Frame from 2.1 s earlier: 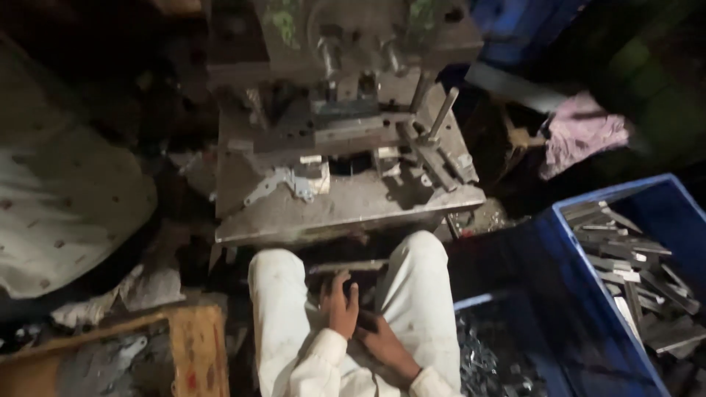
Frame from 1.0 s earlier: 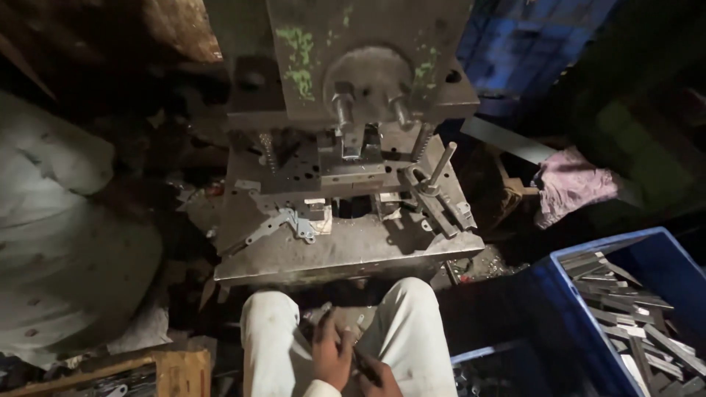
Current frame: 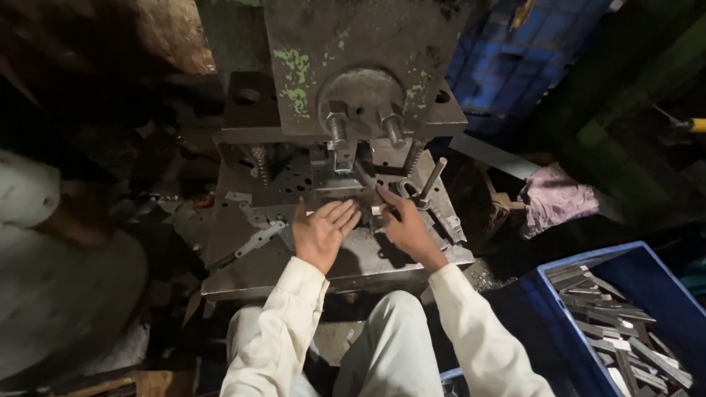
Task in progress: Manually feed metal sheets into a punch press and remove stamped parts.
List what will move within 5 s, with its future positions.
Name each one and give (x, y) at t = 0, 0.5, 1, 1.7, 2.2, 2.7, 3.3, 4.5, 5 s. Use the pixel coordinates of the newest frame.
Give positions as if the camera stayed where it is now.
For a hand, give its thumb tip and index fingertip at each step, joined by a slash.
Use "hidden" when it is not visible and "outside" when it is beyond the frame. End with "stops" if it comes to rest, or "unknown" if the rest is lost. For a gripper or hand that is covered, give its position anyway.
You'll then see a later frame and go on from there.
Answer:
metal rod tool with dark handle: (371, 185) (376, 190) (387, 190) (378, 221) (340, 301) (314, 358) (337, 377) (338, 378) (344, 381)
bent metal bracket: (343, 163) (344, 166) (341, 171) (330, 212) (427, 277) hidden hidden hidden hidden
sheet metal blank with holes: (260, 238) (260, 238) (260, 238) (260, 238) (260, 238) (260, 238) (264, 250) (343, 179) (341, 185)
left hand: (299, 200)/(343, 200) (298, 205)/(338, 202) (296, 206)/(336, 201) (303, 204)/(332, 211) (408, 265)/(429, 269) (431, 332)/(425, 310) (275, 259)/(260, 243) (340, 192)/(339, 187) (346, 202)/(328, 180)
right hand: (385, 209)/(382, 188) (393, 220)/(386, 201) (404, 222)/(396, 202) (398, 258)/(389, 235) unknown

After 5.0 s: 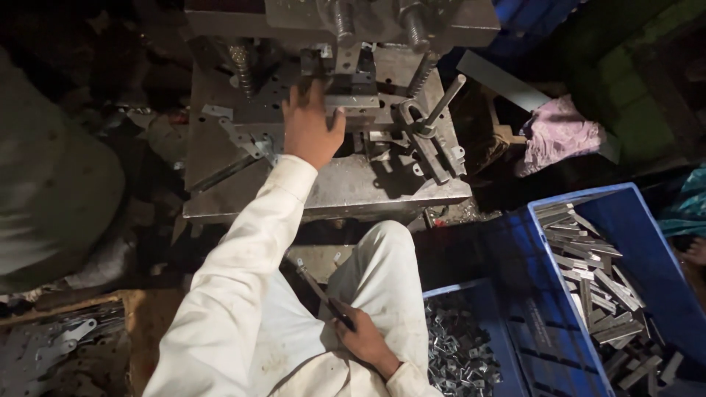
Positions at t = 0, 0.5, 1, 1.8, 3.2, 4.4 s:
metal rod tool with dark handle: (322, 294) (339, 311) (333, 293) (333, 292) (377, 104) (327, 288)
sheet metal blank with holes: (344, 87) (344, 87) (344, 87) hidden (323, 108) hidden
left hand: (339, 111)/(320, 80) (324, 252)/(311, 233) (311, 255)/(298, 238) (308, 255)/(298, 237) (287, 107)/(328, 120) (493, 321)/(496, 284)
right hand: (335, 321)/(334, 300) (340, 327)/(335, 302) (339, 319)/(337, 291) (337, 316)/(340, 296) (397, 157)/(392, 129) (348, 315)/(348, 300)

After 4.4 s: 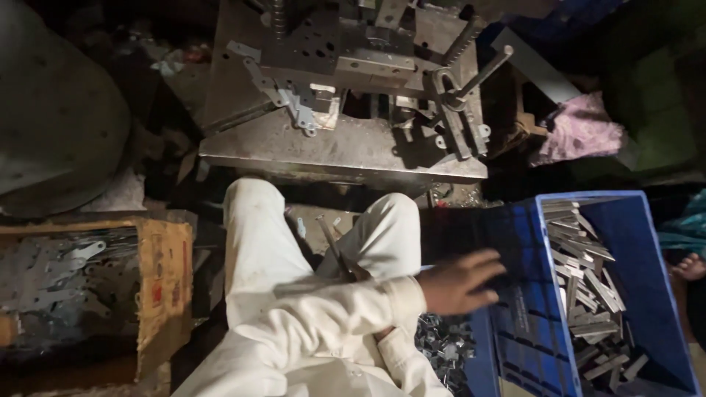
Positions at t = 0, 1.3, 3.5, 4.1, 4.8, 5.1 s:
metal rod tool with dark handle: (334, 248) (338, 248) hidden (323, 257) (331, 260) (330, 259)
sheet metal blank with holes: (298, 114) (340, 134) (360, 22) (364, 29) stops
left hand: (496, 304)/(505, 270) (327, 122)/(329, 124) (352, 47)/(354, 31) (350, 114)/(347, 90) (323, 242)/(317, 223) (323, 242)/(317, 226)
right hand: (351, 276)/(353, 262) (347, 278)/(345, 254) (346, 285)/(342, 265) (332, 282)/(331, 258) (334, 276)/(330, 252) (332, 277)/(327, 250)

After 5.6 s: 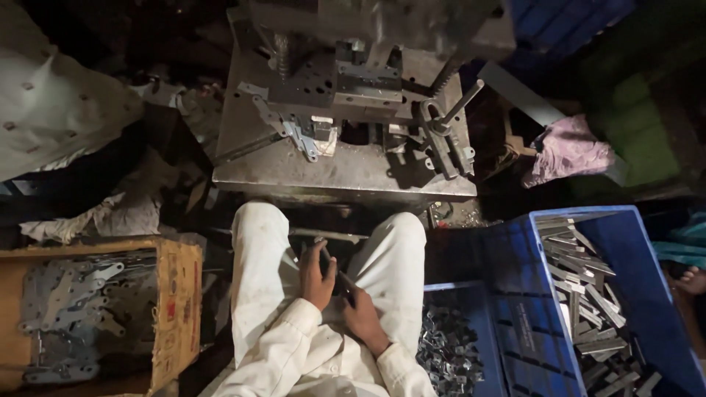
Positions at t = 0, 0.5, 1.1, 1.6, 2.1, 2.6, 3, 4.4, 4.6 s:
metal rod tool with dark handle: (340, 278) (340, 274) (368, 219) (402, 96) (393, 98) (391, 100) (367, 258) (350, 291) hidden
sheet metal blank with holes: (367, 73) (367, 73) (367, 73) (367, 73) (363, 70) (348, 110) (391, 163) hidden hidden
left hand: (332, 258)/(324, 239) (331, 256)/(318, 236) (322, 232)/(318, 216) (321, 105)/(358, 109) (312, 97)/(354, 108) (326, 102)/(350, 109) (384, 157)/(391, 160) (351, 259)/(348, 249) (351, 263)/(349, 252)
right hand: (344, 297)/(341, 271) (345, 292)/(340, 266) (374, 254)/(375, 235) (410, 141)/(412, 114) (409, 136)/(404, 111) (404, 148)/(404, 123) (368, 275)/(365, 259) (340, 293)/(339, 278) (334, 290)/(339, 281)

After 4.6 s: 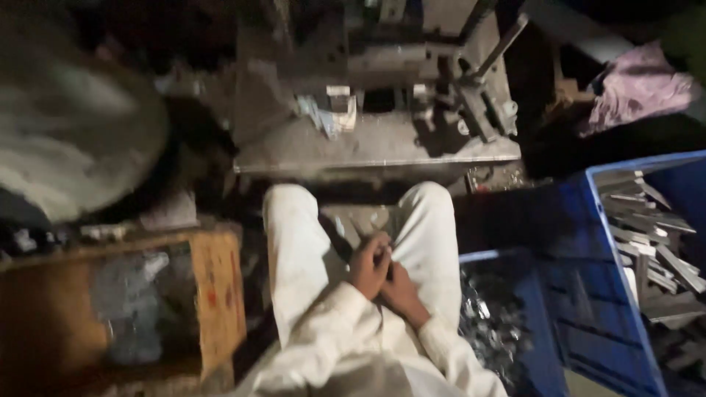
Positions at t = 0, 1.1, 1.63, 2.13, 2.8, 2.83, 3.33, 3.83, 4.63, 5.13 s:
metal rod tool with dark handle: hidden hidden hidden hidden (380, 267) (380, 265) (373, 252) stops
sheet metal blank with holes: (318, 116) (318, 116) (318, 116) (318, 116) (318, 116) (318, 116) (332, 128) (328, 125) (309, 134) (304, 138)
left hand: (389, 250)/(386, 238) (382, 253)/(381, 243) (377, 256)/(376, 246) (379, 255)/(379, 244) (374, 222)/(371, 211) (369, 211)/(367, 202) (339, 151)/(334, 125) (343, 155)/(336, 124) (307, 161)/(292, 142) (299, 167)/(290, 159)

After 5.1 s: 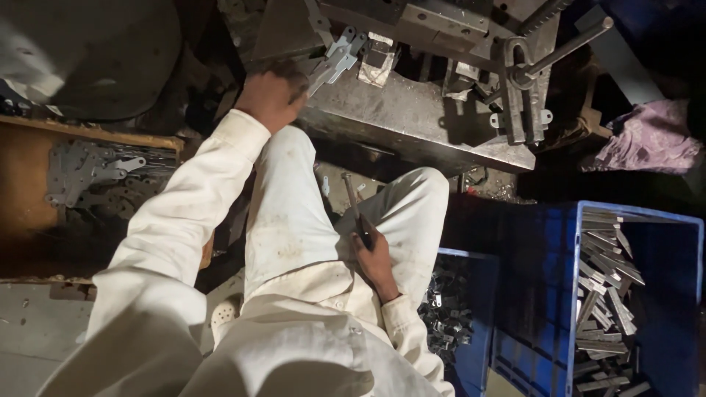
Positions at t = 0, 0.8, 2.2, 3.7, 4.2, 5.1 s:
metal rod tool with dark handle: (357, 212) (360, 211) (360, 201) (356, 207) (364, 225) (366, 226)
sheet metal blank with holes: (322, 69) (375, 92) (397, 29) outside outside hidden
sheet metal blank with holes: (345, 55) (341, 36) stops
left hand: (307, 101)/(299, 88) (372, 94)/(374, 85) (387, 42)/(407, 28) (454, 8)/outside (383, 175)/(382, 144) (361, 190)/(354, 162)
right hand: (354, 235)/(360, 217) (356, 236)/(362, 217) (356, 224)/(364, 205) (352, 227)/(359, 207) (353, 226)/(358, 208) (360, 230)/(367, 203)

